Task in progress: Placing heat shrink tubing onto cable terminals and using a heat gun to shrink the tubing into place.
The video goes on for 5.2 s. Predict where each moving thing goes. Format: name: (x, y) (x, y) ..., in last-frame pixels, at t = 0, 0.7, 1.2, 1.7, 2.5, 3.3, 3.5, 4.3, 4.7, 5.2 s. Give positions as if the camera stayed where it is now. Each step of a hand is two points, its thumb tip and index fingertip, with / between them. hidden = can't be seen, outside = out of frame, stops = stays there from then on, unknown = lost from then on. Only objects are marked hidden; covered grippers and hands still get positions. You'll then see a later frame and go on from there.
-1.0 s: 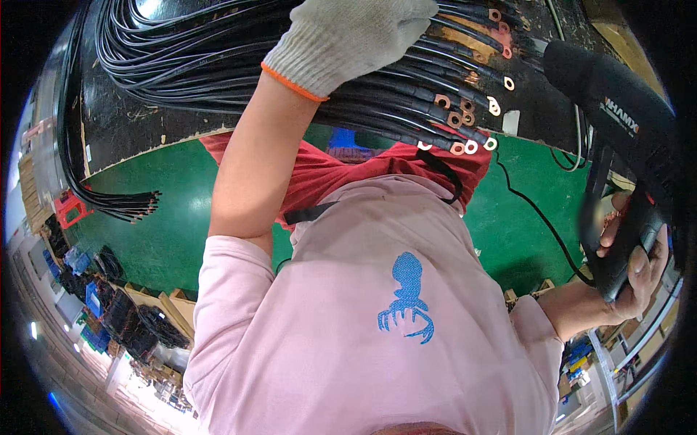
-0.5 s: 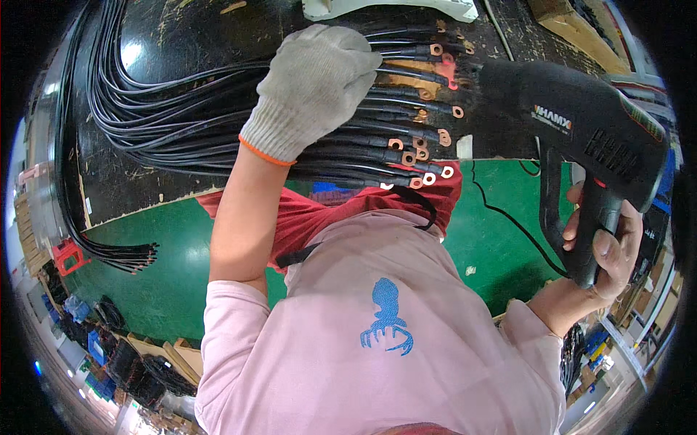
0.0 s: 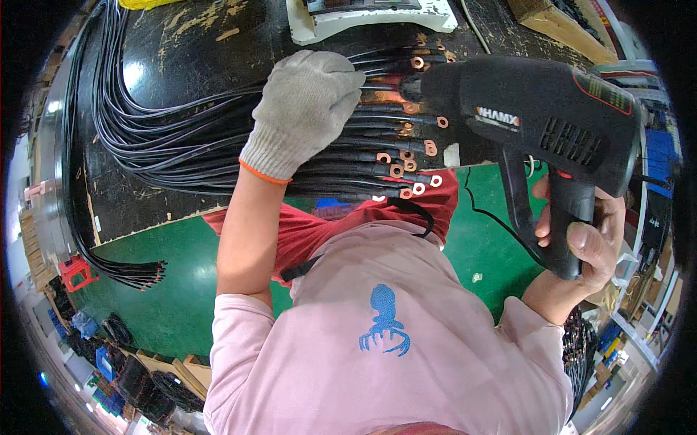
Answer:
black heat gun: (544, 117) (561, 121) (565, 97) (564, 95) (553, 85) (550, 97) (545, 93) (540, 89) (544, 92) (555, 82)
bunch of black cables with copper ring terminals: (218, 117) (218, 113) (215, 111) (217, 111) (214, 112) (219, 113) (220, 115) (221, 120) (210, 120) (201, 124)
left hand: (353, 92)/(356, 78) (349, 90)/(354, 77) (346, 73)/(345, 50) (349, 76)/(344, 57) (349, 85)/(347, 71) (349, 85)/(346, 72) (351, 84)/(348, 71) (346, 78)/(344, 68) (314, 50)/(311, 41) (308, 41)/(296, 68)
right hand: (579, 234)/(559, 165) (584, 222)/(571, 159) (587, 188)/(572, 138) (586, 185)/(572, 136) (581, 182)/(563, 129) (578, 203)/(563, 142) (575, 208)/(560, 144) (571, 203)/(560, 136) (576, 204)/(562, 139) (581, 183)/(569, 134)

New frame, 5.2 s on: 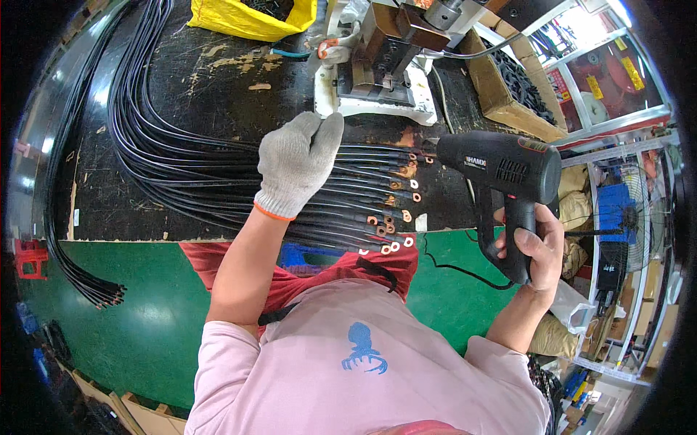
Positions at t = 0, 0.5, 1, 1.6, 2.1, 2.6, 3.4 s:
black heat gun: (503, 166) (487, 174) (512, 176) (492, 175) (493, 192) (506, 204) (503, 160)
left hand: (337, 120)/(318, 137) (334, 122)/(317, 138) (331, 126)/(313, 144) (325, 124)/(308, 145) (322, 121)/(306, 146) (324, 120)/(308, 145) (317, 120)/(301, 142)
right hand: (519, 233)/(512, 202) (510, 247)/(496, 204) (521, 237)/(513, 202) (509, 248)/(493, 216) (513, 262)/(497, 228) (521, 271)/(507, 236) (511, 226)/(499, 200)

